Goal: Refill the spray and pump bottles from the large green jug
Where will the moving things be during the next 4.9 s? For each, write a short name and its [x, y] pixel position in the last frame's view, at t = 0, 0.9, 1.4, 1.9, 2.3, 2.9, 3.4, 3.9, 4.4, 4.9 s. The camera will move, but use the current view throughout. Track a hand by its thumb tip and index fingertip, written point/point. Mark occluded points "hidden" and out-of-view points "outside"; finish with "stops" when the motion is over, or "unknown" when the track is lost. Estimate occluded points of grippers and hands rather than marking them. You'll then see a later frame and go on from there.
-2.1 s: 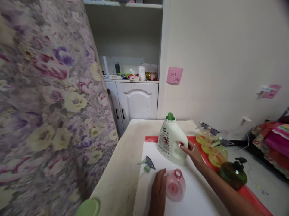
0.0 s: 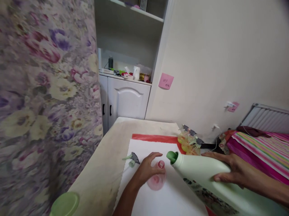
left hand: [163, 172]/[163, 156] [164, 168]/[166, 162] stops
right hand: [213, 177]/[199, 154] [207, 178]/[194, 158] [205, 178]/[192, 159] [205, 177]/[192, 159] [205, 175]/[192, 160] [204, 175]/[194, 163] [205, 176]/[191, 157] [204, 175]/[190, 156] [203, 174]/[190, 156] [203, 174]/[193, 159]

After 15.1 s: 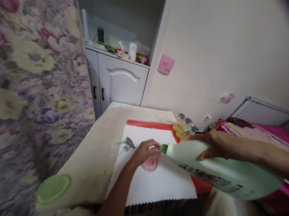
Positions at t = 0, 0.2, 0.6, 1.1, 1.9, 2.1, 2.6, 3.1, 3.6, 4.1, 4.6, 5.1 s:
large pale green detergent jug: [216, 167] [217, 168] [216, 168] [217, 168] [217, 168] [217, 168] [217, 168] [217, 168] [217, 168] [217, 168] [217, 169] [215, 175]

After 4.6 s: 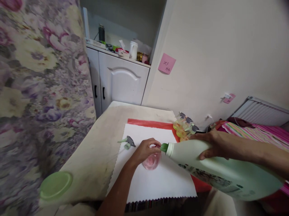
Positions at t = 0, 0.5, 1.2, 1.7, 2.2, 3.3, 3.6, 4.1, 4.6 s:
large pale green detergent jug: [217, 167] [215, 174] [205, 172] [171, 127] [155, 125] stops
grey and green spray trigger head: [129, 142] [129, 142] [129, 142] [129, 142] [129, 142] [129, 142] [130, 142] [129, 143] [132, 128]
left hand: [160, 150]/[162, 148] [160, 150]/[162, 148] [160, 150]/[162, 146] [158, 151]/[161, 144] [159, 153]/[160, 146] [142, 141]/[144, 138] [127, 143]/[129, 142] [128, 149]/[129, 145] [133, 130]/[131, 128]
right hand: [202, 158]/[190, 143] [202, 163]/[191, 146] [206, 161]/[199, 143] [179, 128]/[182, 119] [162, 126]/[164, 120] [156, 170]/[161, 147] [150, 171]/[156, 148] stops

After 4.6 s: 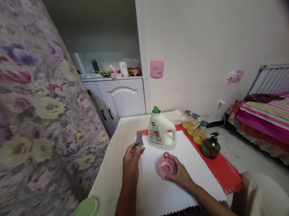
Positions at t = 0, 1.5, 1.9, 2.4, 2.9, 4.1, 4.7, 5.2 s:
grey and green spray trigger head: [139, 142] [165, 150] [165, 148] [167, 148] [166, 147] [170, 148] stops
left hand: [139, 146]/[138, 142] [169, 155]/[166, 149] [169, 154]/[168, 148] [168, 154]/[168, 148] [170, 154]/[165, 149] [168, 154]/[169, 148] [169, 154]/[171, 149] [170, 155]/[170, 151]

